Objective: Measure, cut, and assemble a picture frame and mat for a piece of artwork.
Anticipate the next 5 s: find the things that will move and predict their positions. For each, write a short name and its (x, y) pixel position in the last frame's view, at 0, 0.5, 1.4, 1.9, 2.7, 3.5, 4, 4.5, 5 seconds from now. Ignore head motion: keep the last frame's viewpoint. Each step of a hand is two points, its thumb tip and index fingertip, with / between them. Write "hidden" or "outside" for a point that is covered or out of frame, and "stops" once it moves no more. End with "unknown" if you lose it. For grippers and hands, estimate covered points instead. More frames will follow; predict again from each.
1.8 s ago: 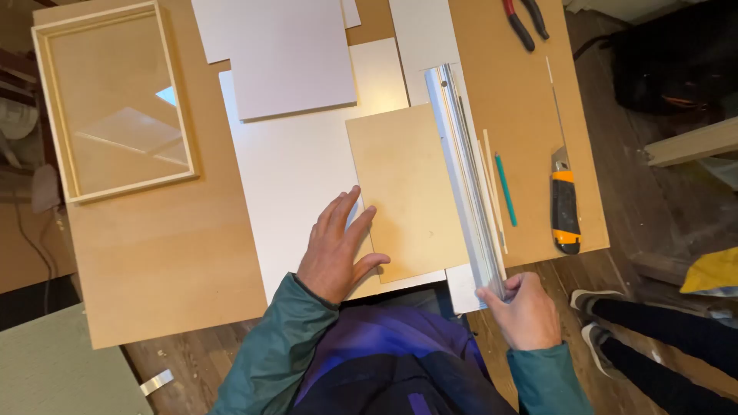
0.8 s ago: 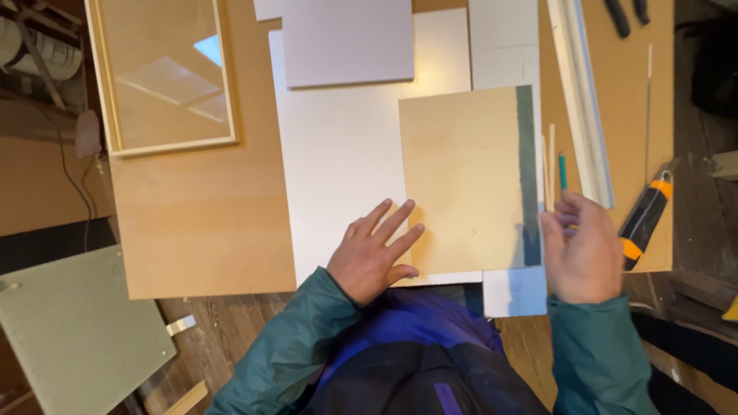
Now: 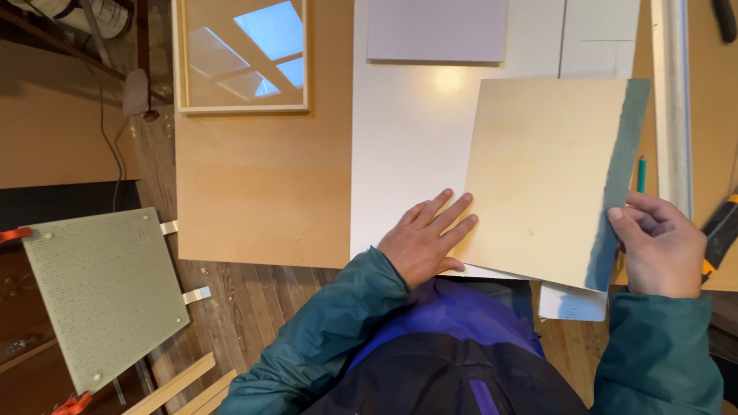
tan board with green strip: (551, 179) (511, 143) stops
white rectangular sheet: (437, 30) (437, 30) (481, 133) (459, 161) (456, 157) (457, 159) (456, 154) (447, 152) (448, 147)
left hand: (464, 271)/(473, 216) (415, 251)/(414, 189) (405, 240)/(398, 202) (375, 195)/(386, 150) (385, 209)/(389, 148) (383, 209)/(390, 144) (381, 189)/(386, 140) (385, 185)/(385, 150) (382, 202)/(374, 162)
right hand: (615, 212)/(628, 198) (549, 163)/(575, 140) (538, 230)/(554, 198) (541, 202)/(552, 176) (533, 194)/(540, 178) (534, 196)/(541, 179) (529, 209)/(537, 190) (514, 202)/(520, 184) (514, 186)/(517, 161)

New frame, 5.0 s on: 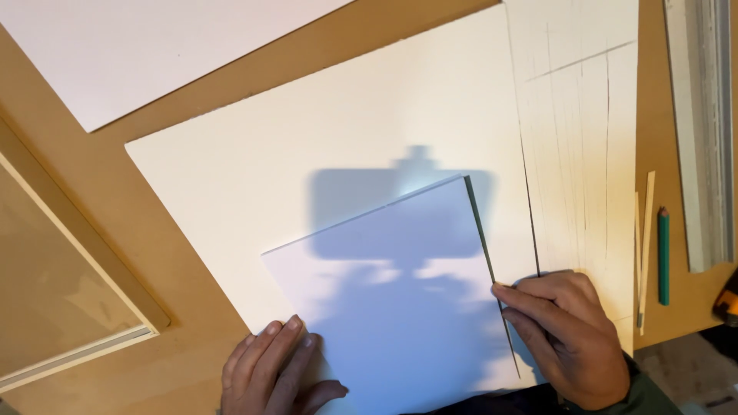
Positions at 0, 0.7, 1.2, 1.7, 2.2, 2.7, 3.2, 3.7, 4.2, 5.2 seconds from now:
white rectangular sheet: (398, 305) (416, 309) (431, 320) (428, 306) (424, 306) (414, 338) (431, 282) (435, 275) (444, 270) (449, 266)
left hand: (343, 388)/(310, 342) (346, 384)/(313, 333) (429, 241)/(403, 163) (406, 228)/(390, 163) (402, 230)/(386, 165) unknown
right hand: (508, 317)/(500, 285) (516, 320)/(506, 283) (524, 304)/(513, 274) (522, 301)/(513, 273) (518, 302)/(510, 276) (505, 363)/(497, 327) (524, 341)/(515, 294) (534, 304)/(525, 259) (535, 285)/(526, 246) (542, 282)/(527, 237)

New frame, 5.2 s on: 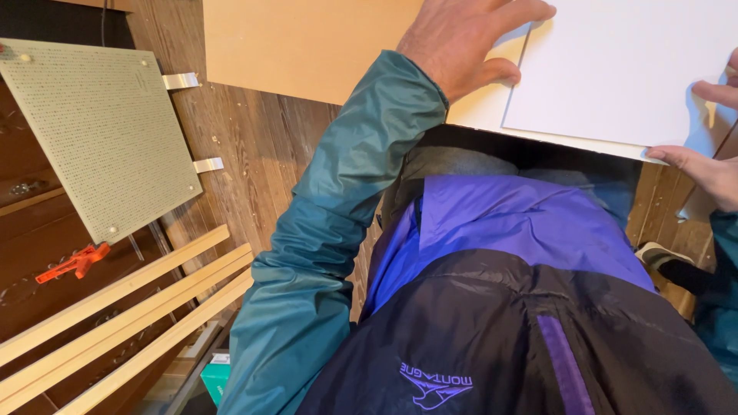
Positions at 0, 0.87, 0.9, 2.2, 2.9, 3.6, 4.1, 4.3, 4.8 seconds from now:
white rectangular sheet: (623, 65) (639, 37) (637, 42) (647, 52) (656, 9) (628, 3) stops
left hand: (511, 77)/(541, 6) (506, 96)/(537, 24) (507, 95)/(537, 24) (516, 46)/(525, 39) (566, 76)/(569, 14) (695, 66)/outside (653, 64)/outside (651, 62)/outside (655, 58)/outside
right hand: (654, 154)/(689, 89) (639, 194)/(680, 141) (641, 196)/(681, 146) outside outside outside outside outside outside

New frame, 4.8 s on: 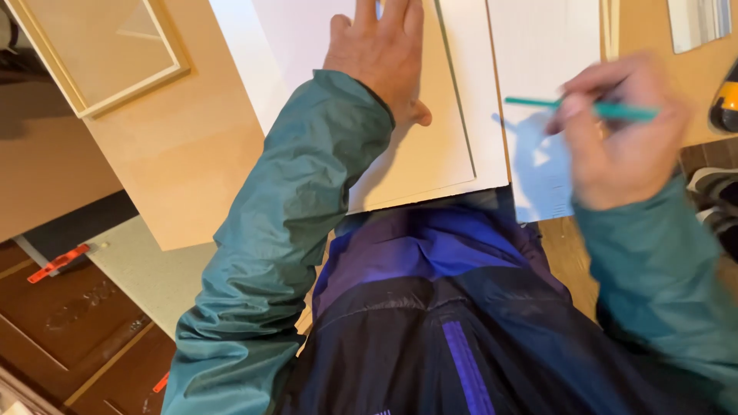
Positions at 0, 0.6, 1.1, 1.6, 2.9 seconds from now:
green pencil: (581, 107) (567, 61) outside outside outside
left hand: (423, 116)/outside (428, 118)/(413, 7) (432, 121)/(418, 15) (433, 122)/(417, 14) (434, 117)/(420, 9)
right hand: (575, 93)/(577, 92) (551, 61)/(574, 30) outside outside outside/(455, 1)

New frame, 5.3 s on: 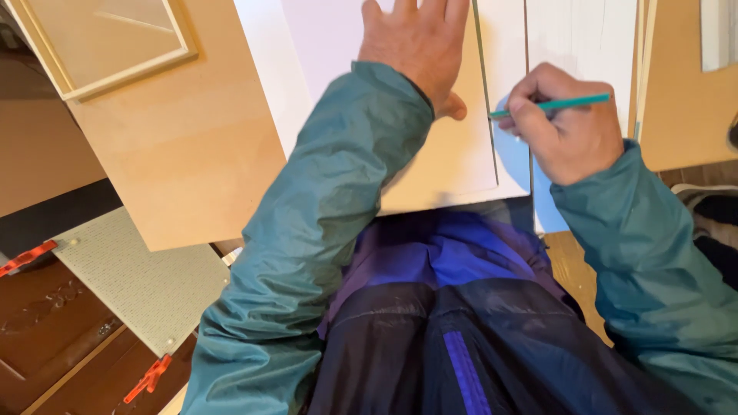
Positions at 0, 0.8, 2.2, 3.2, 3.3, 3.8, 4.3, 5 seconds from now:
white rectangular sheet: (394, 92) (394, 92) (343, 118) (293, 119) (291, 117) (295, 117) (296, 118) (288, 98)
green pencil: (549, 106) hidden (496, 181) (581, 105) (578, 100) (574, 92) (549, 94) (554, 93)
left hand: (459, 113)/outside (458, 119)/(456, 2) (279, 196)/(253, 175) (376, 194)/(363, 159) (377, 193)/(364, 159) (382, 195)/(369, 159) (380, 196)/(365, 161) (296, 155)/(267, 126)
right hand: (520, 103)/(518, 112) outside (476, 178)/(463, 204) (531, 118)/(524, 103) (528, 118)/(519, 101) (517, 107)/(522, 88) (501, 110)/(502, 100) (502, 105)/(505, 80)

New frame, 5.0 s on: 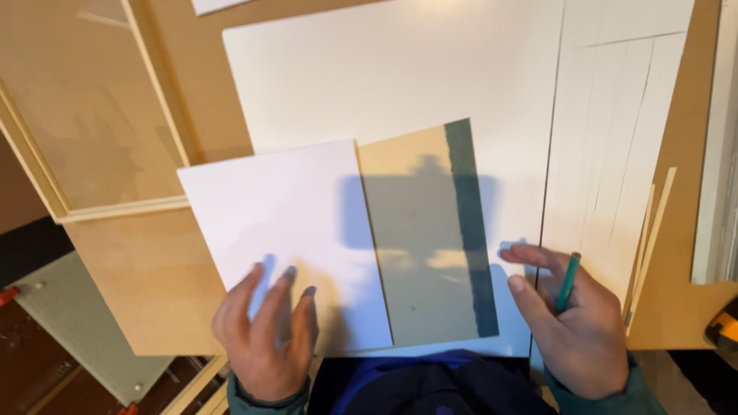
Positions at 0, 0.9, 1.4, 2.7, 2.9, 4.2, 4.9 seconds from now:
white rectangular sheet: (294, 248) (294, 248) (301, 223) (293, 224) stops
green pencil: (567, 284) (585, 296) (598, 291) (590, 133) (587, 133) (583, 130) (666, 263)
left hand: (306, 298)/(280, 279) (284, 293)/(229, 273) (259, 284)/(214, 266) (478, 280)/(484, 218) (478, 280)/(482, 219) (478, 281)/(481, 220) (473, 276)/(474, 210)
right hand: (517, 281)/(519, 250) (544, 309)/(524, 276) (558, 303)/(540, 278) (546, 127)/(542, 128) (545, 127)/(540, 129) (542, 124)/(537, 128) (616, 247)/(610, 243)

